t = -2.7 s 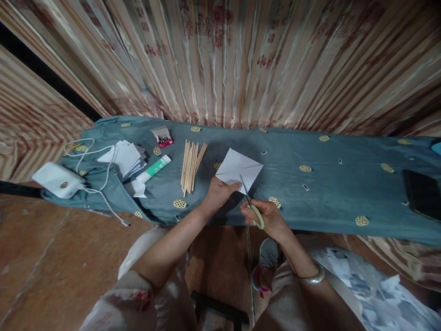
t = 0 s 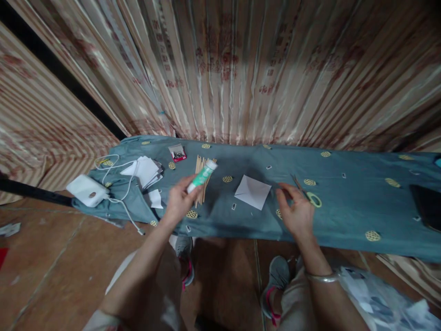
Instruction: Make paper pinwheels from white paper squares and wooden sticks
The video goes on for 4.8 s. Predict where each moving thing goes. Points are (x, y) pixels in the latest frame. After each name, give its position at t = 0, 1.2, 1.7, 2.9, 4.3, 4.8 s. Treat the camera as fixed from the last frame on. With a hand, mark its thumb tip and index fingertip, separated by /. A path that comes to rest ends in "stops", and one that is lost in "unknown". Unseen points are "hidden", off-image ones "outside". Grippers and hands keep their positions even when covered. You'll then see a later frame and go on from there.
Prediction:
green and white glue stick: (202, 177) (281, 190) (281, 185) (260, 178) (264, 177) (272, 178)
white glue stick cap: (190, 188) (209, 174) hidden (189, 174) stops
left hand: (202, 188)/(202, 180) (211, 177)/(211, 170) (203, 177)/(205, 162) (259, 219)/(258, 197) stops
right hand: (276, 192)/(274, 187) (288, 184)/(282, 186) (282, 184)/(281, 184) (253, 187)/(259, 186) (256, 186)/(262, 185) (268, 180)/(271, 181)

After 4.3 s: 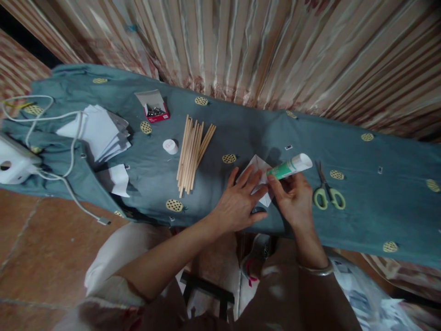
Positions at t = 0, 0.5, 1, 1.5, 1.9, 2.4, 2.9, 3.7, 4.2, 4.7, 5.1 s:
green and white glue stick: (288, 168) (304, 172) (300, 171) (285, 181) (278, 185) (267, 181) (264, 188) (316, 181) (290, 166) (278, 167) (294, 169)
left hand: (266, 217)/(269, 188) (265, 216)/(268, 188) (272, 202)/(265, 174) (272, 190)/(264, 178) (270, 187)/(260, 175) (265, 179)/(263, 170) (266, 183)/(264, 173) (269, 216)/(278, 185) (266, 218)/(268, 190) stops
right hand: (270, 176)/(276, 175) (291, 173)/(294, 172) (291, 171)/(286, 170) (302, 184)/(295, 176) (301, 195)/(293, 189) (283, 199)/(282, 186) (278, 206)/(269, 203) (313, 175)/(305, 181) (268, 172)/(275, 175) (263, 174)/(271, 176) (274, 174)/(278, 170)

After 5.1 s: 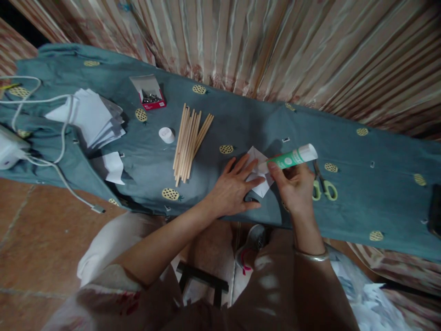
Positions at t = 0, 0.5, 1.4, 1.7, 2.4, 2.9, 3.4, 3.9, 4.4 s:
green and white glue stick: (289, 159) (272, 165) (274, 164) (279, 162) (275, 158) (272, 160) (272, 158) (275, 157) (286, 161)
right hand: (270, 164)/(274, 161) (257, 172)/(263, 169) (260, 173)/(261, 165) (259, 171)/(263, 167) (262, 172)/(261, 169) (255, 168)/(260, 165) (256, 169)/(260, 167) (257, 166)/(260, 166) (271, 165)/(272, 167)

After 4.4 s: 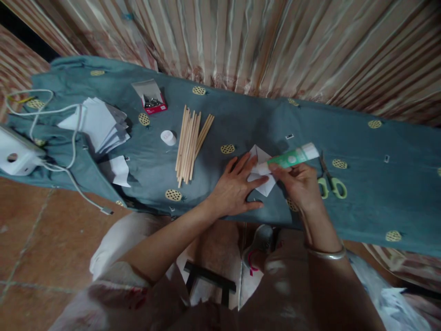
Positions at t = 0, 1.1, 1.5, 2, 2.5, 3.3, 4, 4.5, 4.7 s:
green and white glue stick: (289, 159) (295, 163) (277, 169) (281, 169) (269, 171) (179, 130) (165, 139) stops
white glue stick cap: (168, 137) (167, 137) (228, 160) (243, 169) (240, 171) (157, 144) (153, 150) (151, 154) (150, 155)
left hand: (263, 208)/(266, 179) (175, 141)/(172, 130) (232, 167)/(225, 153) (248, 178)/(242, 162) (248, 182)/(242, 167) (179, 147)/(173, 137) (165, 146)/(163, 132) (189, 157)/(170, 125) (238, 189)/(246, 176)
right hand: (273, 163)/(275, 166) (304, 156)/(290, 159) (290, 170)/(289, 166) (296, 170)/(295, 167) (279, 168)/(275, 171) (263, 177)/(254, 171) (280, 181)/(273, 176) (282, 192)/(273, 175) (279, 191)/(270, 175)

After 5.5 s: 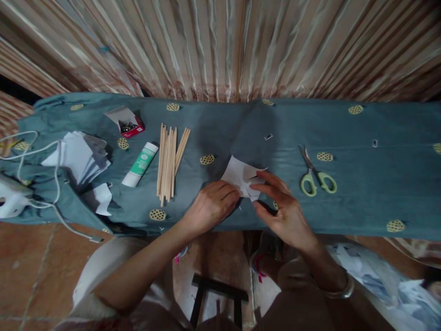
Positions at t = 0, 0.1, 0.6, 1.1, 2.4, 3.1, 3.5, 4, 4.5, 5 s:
white paper square with diagonal cuts: (243, 178) (242, 185) (240, 189) (238, 189) (238, 190) (239, 191) (233, 189) (232, 191) (239, 197) (238, 196)
left hand: (237, 201)/(240, 198) (238, 208)/(240, 205) (230, 206)/(233, 205) (232, 209)/(235, 204) (232, 206)/(237, 206) (232, 207)/(237, 204) (215, 195)/(224, 193) (233, 214)/(235, 208) (231, 221)/(230, 220) (233, 225)/(241, 217)
right hand: (257, 201)/(249, 191) (253, 206)/(247, 201) (260, 197)/(253, 188) (243, 205)/(240, 206) (241, 202)/(237, 197) (256, 197)/(243, 190) (257, 198)/(248, 189) (255, 198)/(245, 192) (249, 216)/(247, 215) (246, 208)/(244, 211)

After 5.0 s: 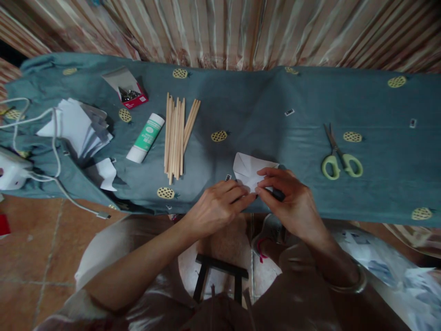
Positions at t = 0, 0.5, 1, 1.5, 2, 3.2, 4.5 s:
right hand: (261, 188)/(258, 191) (262, 189)/(259, 190) (261, 190)/(258, 188) (259, 192)/(249, 185) (275, 185)/(258, 171) (270, 198)/(266, 197) (263, 191)/(261, 190)

